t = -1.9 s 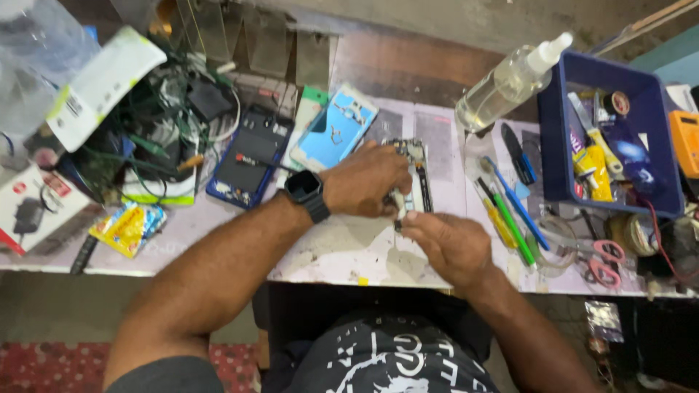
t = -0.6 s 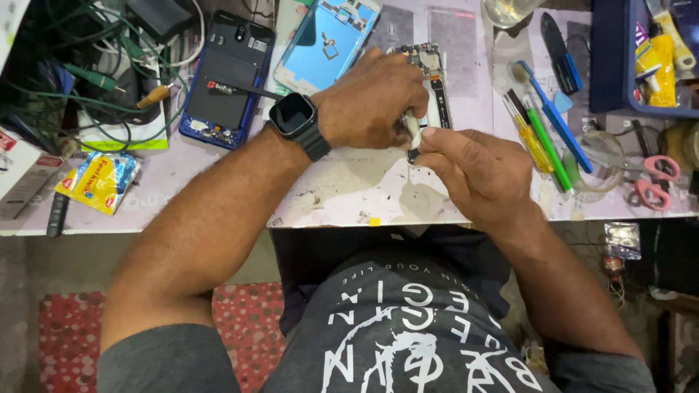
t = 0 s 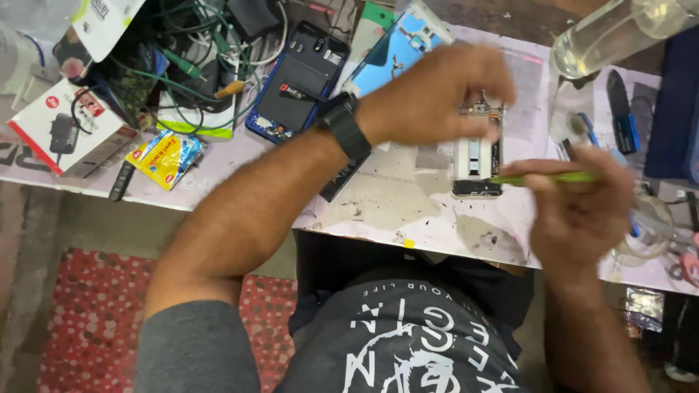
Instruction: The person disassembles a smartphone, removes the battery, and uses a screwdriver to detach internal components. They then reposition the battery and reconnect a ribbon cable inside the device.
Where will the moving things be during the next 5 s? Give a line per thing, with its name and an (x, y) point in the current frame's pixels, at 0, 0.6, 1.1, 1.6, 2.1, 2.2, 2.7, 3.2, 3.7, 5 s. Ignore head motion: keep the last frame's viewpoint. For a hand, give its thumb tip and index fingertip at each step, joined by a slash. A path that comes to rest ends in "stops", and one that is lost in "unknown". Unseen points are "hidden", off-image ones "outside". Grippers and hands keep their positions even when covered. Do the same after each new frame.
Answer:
opened white smartphone with exposed circuit board: (478, 147) (478, 147) (478, 147) (478, 147) (478, 147) (478, 147) (478, 147) (478, 147) (478, 147) (489, 133)
yellow-green precision screwdriver: (552, 178) (514, 114) (473, 77) (447, 73) (536, 93) (549, 101) (554, 115) (572, 124) (566, 120) (581, 183)
left hand: (493, 135)/(503, 103) outside/(400, 0) outside outside (447, 79)/(445, 75) (454, 108)/(451, 98) (468, 132)/(460, 119) (472, 130)/(464, 123) (477, 132)/(469, 125) (465, 162)/(466, 145)
right hand: (535, 171)/(572, 149) (498, 112)/(533, 78) (457, 77)/(488, 37) (431, 75)/(455, 34) (518, 92)/(568, 53) (534, 98)/(591, 65) (538, 115)/(602, 79) (565, 119)/(634, 87) (563, 114)/(627, 87) (583, 179)/(642, 159)

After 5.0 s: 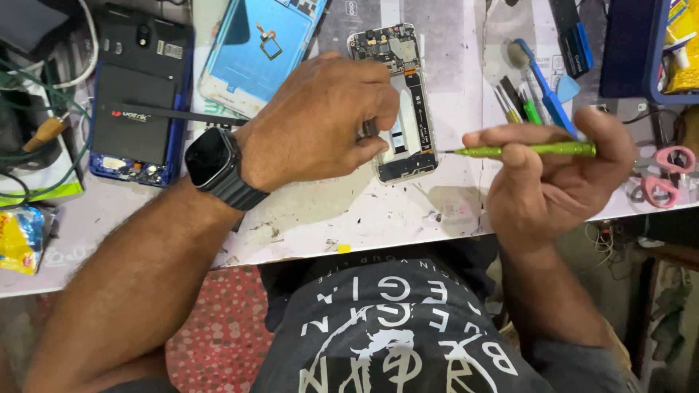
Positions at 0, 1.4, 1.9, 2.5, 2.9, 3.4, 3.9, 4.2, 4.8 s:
opened white smartphone with exposed circuit board: (402, 104) (388, 81) (387, 85) (384, 85) (382, 89) (380, 94) (378, 98) (379, 98) (385, 95)
yellow-green precision screwdriver: (519, 151) (492, 148) (487, 151) (482, 153) (473, 160) (452, 161) stops
left hand: (382, 144)/(377, 127) (378, 154)/(387, 152) (377, 156)/(383, 155) (377, 159)/(380, 158) (372, 155)/(384, 157) (375, 161)/(387, 158) (373, 169)/(387, 161) (375, 168)/(388, 159) (365, 171)/(390, 155)
right hand: (521, 144)/(589, 112) (487, 171)/(545, 140) (484, 170)/(542, 139) (473, 168)/(528, 139) (448, 171)/(471, 134) (458, 164)/(466, 136) (446, 161)/(468, 134) (445, 168)/(469, 140) (459, 159)/(464, 134)

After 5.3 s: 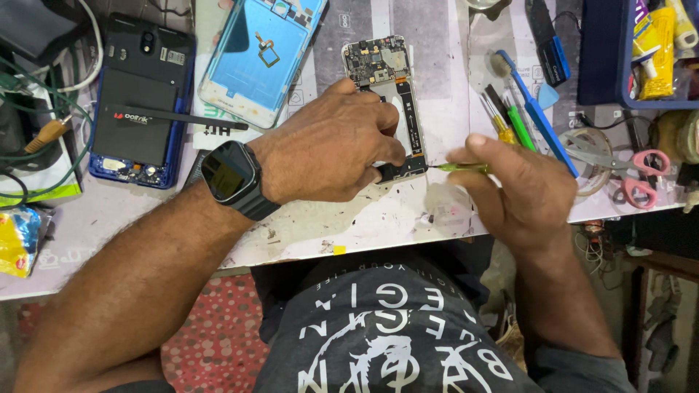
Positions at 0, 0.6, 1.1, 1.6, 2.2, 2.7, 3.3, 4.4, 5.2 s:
opened white smartphone with exposed circuit board: (393, 107) (396, 105) (398, 104) (397, 104) (383, 157) stops
yellow-green precision screwdriver: (466, 168) (450, 167) (466, 160) (474, 168) (494, 159) (492, 140) (505, 141) stops
left hand: (374, 181)/(398, 164) (375, 179)/(400, 161) (377, 177)/(399, 163) (377, 177)/(399, 161) (399, 111)/(395, 111) outside outside outside outside
right hand: (449, 172)/(475, 140) (452, 169)/(464, 146) (470, 154)/(485, 133) (451, 166)/(481, 151) (492, 171)/(515, 178) (478, 175)/(491, 160) (280, 70)/(286, 34) (368, 176)/(386, 143) (366, 108)/(369, 85)

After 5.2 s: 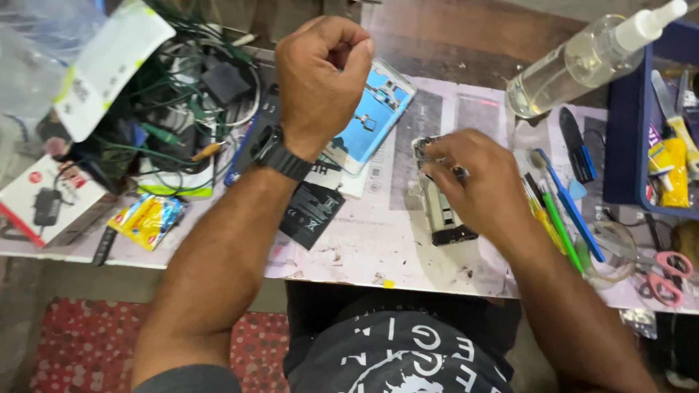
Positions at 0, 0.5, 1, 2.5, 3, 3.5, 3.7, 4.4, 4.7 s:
opened white smartphone with exposed circuit board: (442, 196) (442, 196) (442, 196) (459, 193) (439, 185) (459, 202) (454, 198) (453, 181) (452, 184)
small blue fingerprint sensor with ribbon cable: (368, 124) (366, 118) (370, 121) hidden hidden hidden hidden (477, 167) (471, 172)
left hand: (365, 40)/(361, 44) (345, 23)/(343, 28) (363, 38)/(360, 40) (452, 169)/(430, 173) (431, 159)/(417, 163) (445, 187)/(458, 142) (439, 187)/(459, 144) (428, 176)/(448, 143) (428, 178)/(449, 148)
right hand: (427, 167)/(431, 152) (370, 130)/(363, 117) (371, 126)/(375, 116) (458, 209)/(462, 201) (468, 215)/(471, 207) (494, 177)/(492, 166) (483, 179)/(478, 164) (486, 174)/(486, 160) (478, 179)/(481, 165)

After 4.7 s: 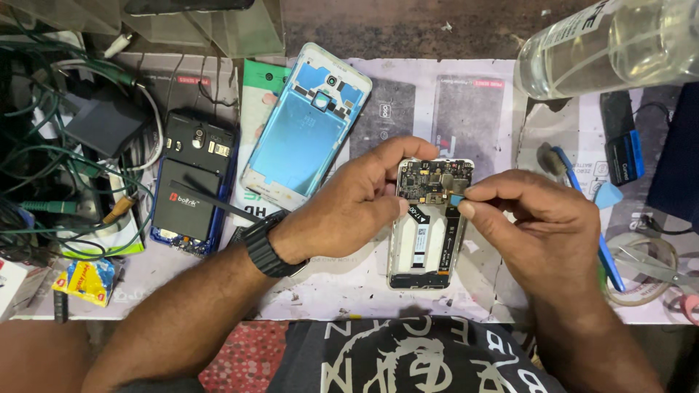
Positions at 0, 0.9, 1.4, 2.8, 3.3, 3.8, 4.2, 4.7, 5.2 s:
opened white smartphone with exposed circuit board: (427, 223) (430, 226) (429, 221) (425, 233) (424, 235) stops
small blue fingerprint sensor with ribbon cable: (457, 201) (457, 205) (457, 204) (465, 209) (465, 207) (465, 211) (467, 215) stops
left hand: (399, 206)/(431, 158) (401, 205)/(437, 153) (395, 205)/(437, 155) (389, 202)/(434, 165) (388, 205)/(435, 166) (395, 217)/(435, 171) stops
right hand: (468, 209)/(473, 191) (469, 209)/(475, 193) (468, 209)/(477, 193) (476, 215)/(489, 205) (477, 213)/(489, 203) (475, 218)/(488, 207) (477, 220)/(490, 209) stops

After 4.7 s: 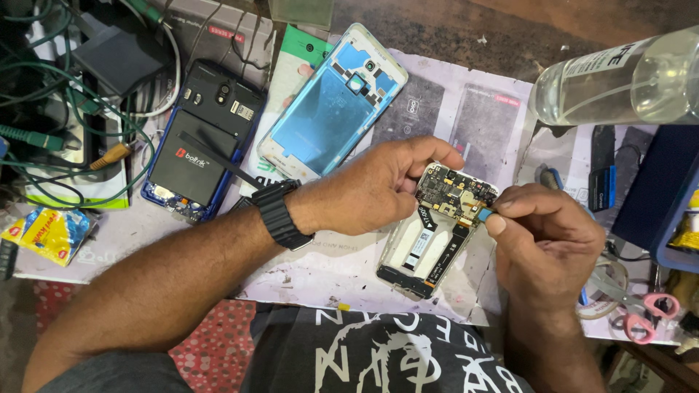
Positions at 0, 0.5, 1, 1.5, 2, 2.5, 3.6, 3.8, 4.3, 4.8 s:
opened white smartphone with exposed circuit board: (436, 230) (434, 231) (431, 226) (431, 222) (432, 224) (431, 226) (415, 228) (412, 229) (409, 231) (426, 231)
small blue fingerprint sensor with ribbon cable: (484, 215) (484, 213) (473, 208) (448, 207) (449, 209) (446, 209) (432, 203) (431, 204) (437, 208) hidden
left hand: (407, 205)/(459, 167) (409, 205)/(459, 168) (415, 201)/(456, 169) (417, 203)/(459, 159) (422, 202)/(456, 162) (421, 204)/(454, 166) (409, 198)/(431, 167) (406, 201)/(425, 169) (403, 202)/(422, 168) (421, 199)/(443, 166)
right hand: (494, 221)/(509, 212) (494, 220)/(508, 210) (483, 212)/(498, 202) (458, 216)/(477, 198) (460, 216)/(479, 197) (457, 216)/(480, 200) (438, 207)/(456, 197) (439, 210)/(455, 199) (443, 213)/(464, 201) (445, 212)/(462, 197)

